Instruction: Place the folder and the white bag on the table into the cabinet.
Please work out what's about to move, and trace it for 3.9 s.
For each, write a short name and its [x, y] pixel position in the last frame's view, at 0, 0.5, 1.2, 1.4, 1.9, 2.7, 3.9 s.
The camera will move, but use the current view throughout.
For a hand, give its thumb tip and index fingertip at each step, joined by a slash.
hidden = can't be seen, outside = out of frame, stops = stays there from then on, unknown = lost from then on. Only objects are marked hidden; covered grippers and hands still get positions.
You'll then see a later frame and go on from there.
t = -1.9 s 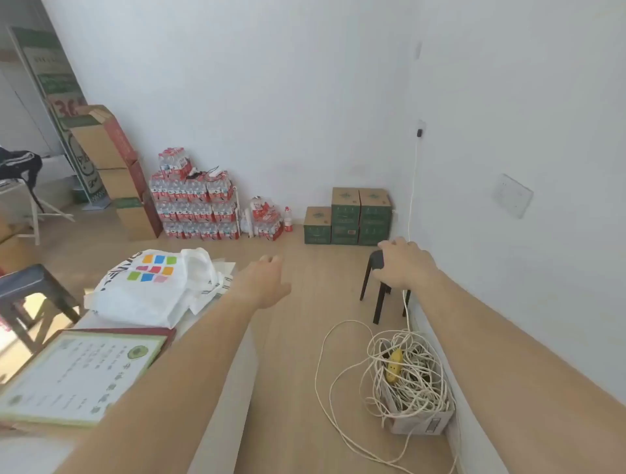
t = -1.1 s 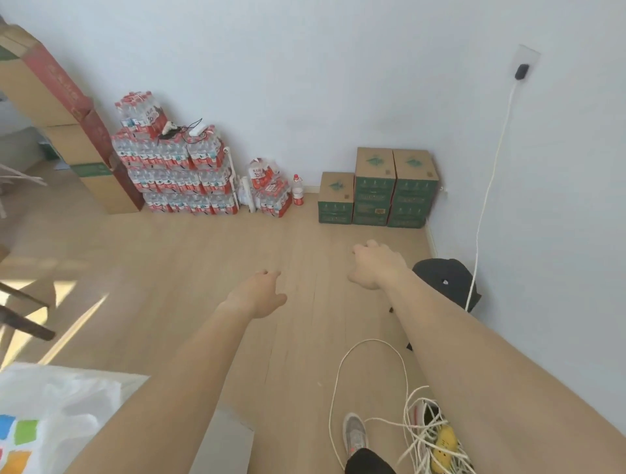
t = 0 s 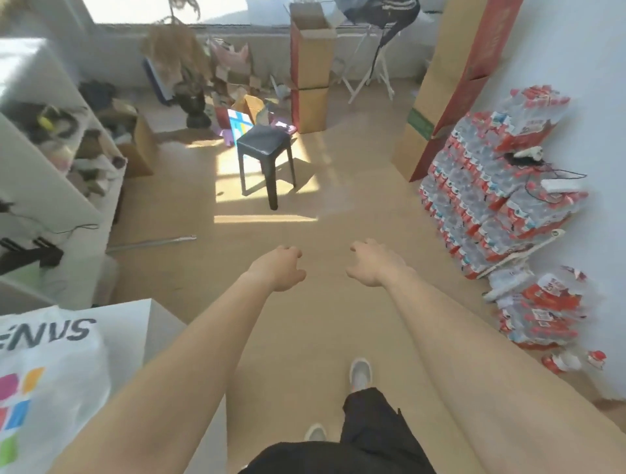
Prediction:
left hand: [302, 270]/[298, 251] [239, 197]/[226, 187] [20, 213]/outside outside outside outside outside/[10, 317]
right hand: [348, 271]/[354, 251] [270, 183]/[264, 172] [27, 196]/[13, 190] outside outside outside outside

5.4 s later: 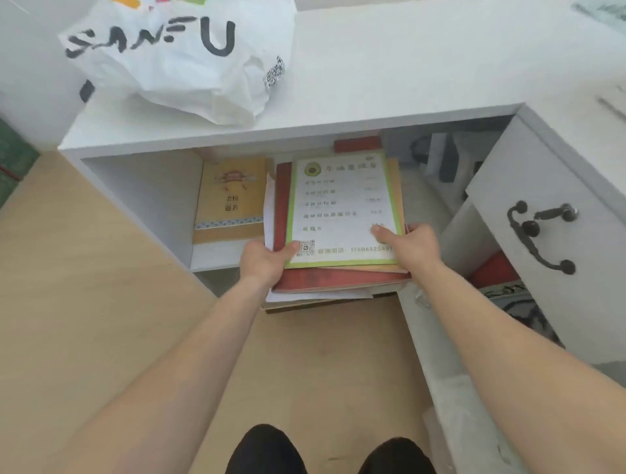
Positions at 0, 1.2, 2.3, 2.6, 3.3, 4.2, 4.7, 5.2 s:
stack of red folder and green-bordered papers: [338, 217] [333, 188] [332, 201] stops
white SANFU bag: [186, 44] [186, 44] [186, 44] [190, 49] [205, 82] [194, 419] [258, 287] [254, 187]
left hand: [304, 238]/[280, 252] [320, 234]/[309, 212] outside [179, 12]/[150, 32] [183, 35]/[146, 35] outside/[64, 389] [238, 290]/[213, 265] [256, 195]/[234, 179]
right hand: [370, 228]/[386, 236] [348, 218]/[352, 207] outside/[275, 17] [186, 22]/[254, 43] [185, 36]/[246, 53] outside/[280, 363] [245, 292]/[283, 261] [263, 201]/[269, 184]

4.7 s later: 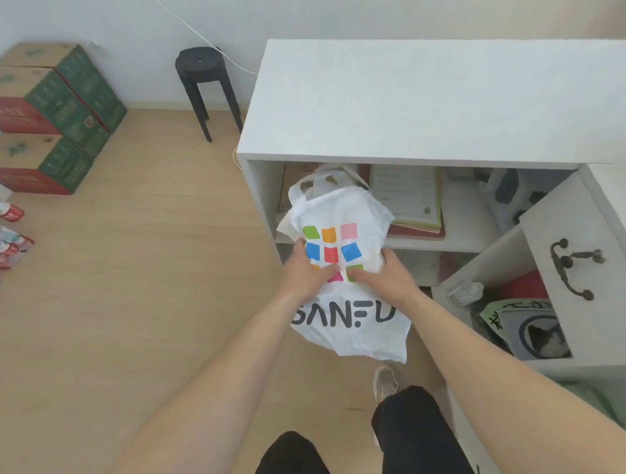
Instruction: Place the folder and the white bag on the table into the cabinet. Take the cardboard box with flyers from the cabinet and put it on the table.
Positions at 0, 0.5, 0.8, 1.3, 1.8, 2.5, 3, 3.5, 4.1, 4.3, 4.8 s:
white SANFU bag: [340, 266] [333, 193] [331, 194] [326, 218] [334, 204] stops
open cardboard flyer box: [354, 265] [354, 265] [354, 265] [354, 265] [350, 265] [353, 252] [353, 310] [362, 323] [399, 15] [391, 3] [368, 29]
stack of green 365 flyers: hidden hidden hidden [354, 248] [354, 248] [358, 238] [359, 291] [381, 275] outside outside [379, 11]
stack of green 88 flyers: [355, 262] [355, 262] [355, 262] [355, 262] [355, 262] [355, 258] [354, 324] [364, 352] [406, 16] [398, 9] [374, 43]
left hand: [339, 267]/[319, 246] [339, 191]/[320, 174] [337, 193]/[321, 182] [320, 224]/[308, 209] [325, 280]/[315, 268] [314, 252]/[312, 255] [304, 307]/[306, 314] [237, 308]/[247, 321] [265, 23]/[274, 39] [282, 18]/[291, 33] [282, 52]/[286, 60]
right hand: [347, 270]/[369, 252] [344, 197]/[349, 182] [340, 195]/[343, 189] [362, 222]/[369, 210] [375, 282]/[383, 275] [388, 256]/[389, 260] [399, 319]/[397, 330] [481, 348]/[478, 372] [530, 13]/[521, 51] [496, 4]/[490, 34] [452, 40]/[458, 61]

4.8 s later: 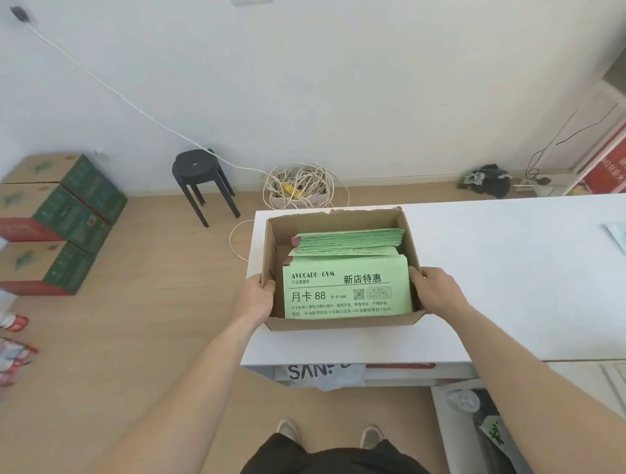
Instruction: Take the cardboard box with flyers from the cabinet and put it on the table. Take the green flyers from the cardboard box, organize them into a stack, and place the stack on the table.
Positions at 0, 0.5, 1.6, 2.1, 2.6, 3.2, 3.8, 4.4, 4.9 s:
stack of green 365 flyers: [348, 239] [347, 240] [346, 228] [342, 239] [338, 230] [340, 224] [501, 216] [514, 276] [514, 295]
left hand: [269, 281]/[272, 292] [316, 282]/[293, 254] [327, 245]/[332, 203] [332, 249]/[337, 216] [326, 231]/[329, 211] [329, 226]/[330, 217] [478, 208]/[475, 202] [487, 303]/[491, 277] [500, 324]/[508, 260]
right hand: [413, 268]/[420, 291] [378, 278]/[400, 245] [353, 255]/[357, 198] [356, 247]/[347, 228] [356, 229]/[349, 216] [354, 225]/[352, 215] [515, 218]/[518, 204] [552, 295]/[538, 280] [539, 330]/[521, 256]

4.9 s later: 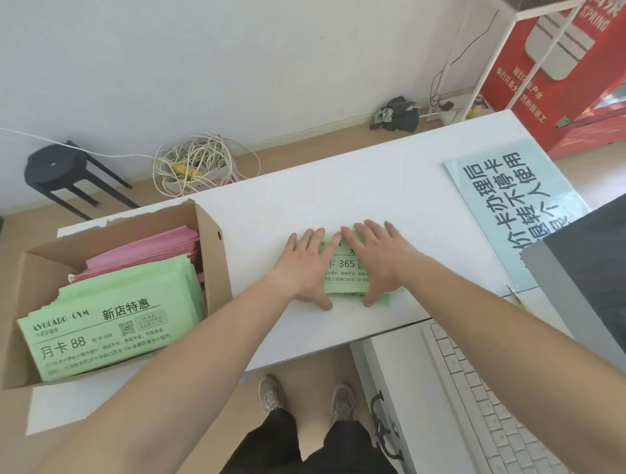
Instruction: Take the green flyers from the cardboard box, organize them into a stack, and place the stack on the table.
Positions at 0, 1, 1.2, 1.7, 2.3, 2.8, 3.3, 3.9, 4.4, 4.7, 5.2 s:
stack of green 365 flyers: [344, 269] [338, 268] [335, 263] [335, 275] [331, 274] [333, 280] [333, 252] [325, 185] stops
left hand: [330, 305]/[336, 231] [314, 296]/[319, 235] [310, 288]/[320, 227] [314, 307]/[317, 240] [314, 310]/[308, 244] [305, 313]/[314, 247] [315, 286]/[311, 226] [308, 217]/[302, 165] [159, 251]/[151, 215] [96, 328]/[84, 273] [90, 336]/[86, 272]
right hand: [364, 305]/[346, 225] [362, 304]/[342, 226] [362, 292]/[345, 218] [365, 306]/[344, 233] [366, 301]/[336, 235] [358, 317]/[347, 246] [357, 283]/[345, 216] [347, 211]/[335, 151] [220, 243]/[217, 192] [139, 307]/[144, 239] [137, 327]/[151, 279]

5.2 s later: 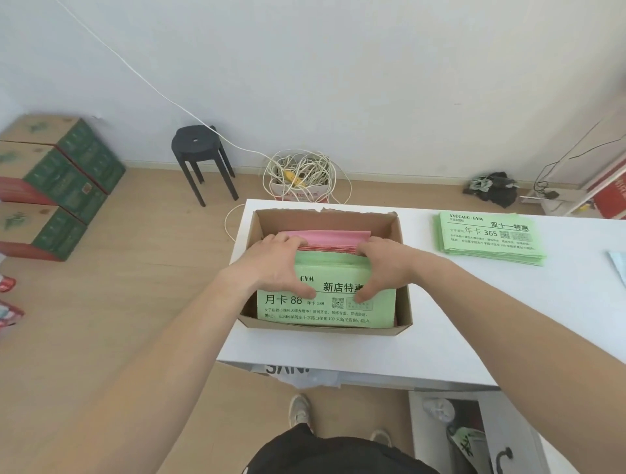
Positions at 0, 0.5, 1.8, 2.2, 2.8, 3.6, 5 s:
stack of green 88 flyers: [327, 292] [331, 290] [528, 330] [519, 330] [517, 328] [520, 325] [548, 328]
left hand: [315, 295]/[305, 242] [306, 300]/[300, 267] [503, 354]/[500, 282] [483, 356]/[509, 290] [479, 349]/[508, 289] [499, 330]/[452, 288] [566, 332]/[546, 311]
right hand: [354, 302]/[358, 266] [363, 305]/[357, 267] [549, 366]/[535, 283] [537, 374]/[521, 290] [535, 366]/[520, 290] [559, 365]/[568, 336] [615, 324]/[589, 336]

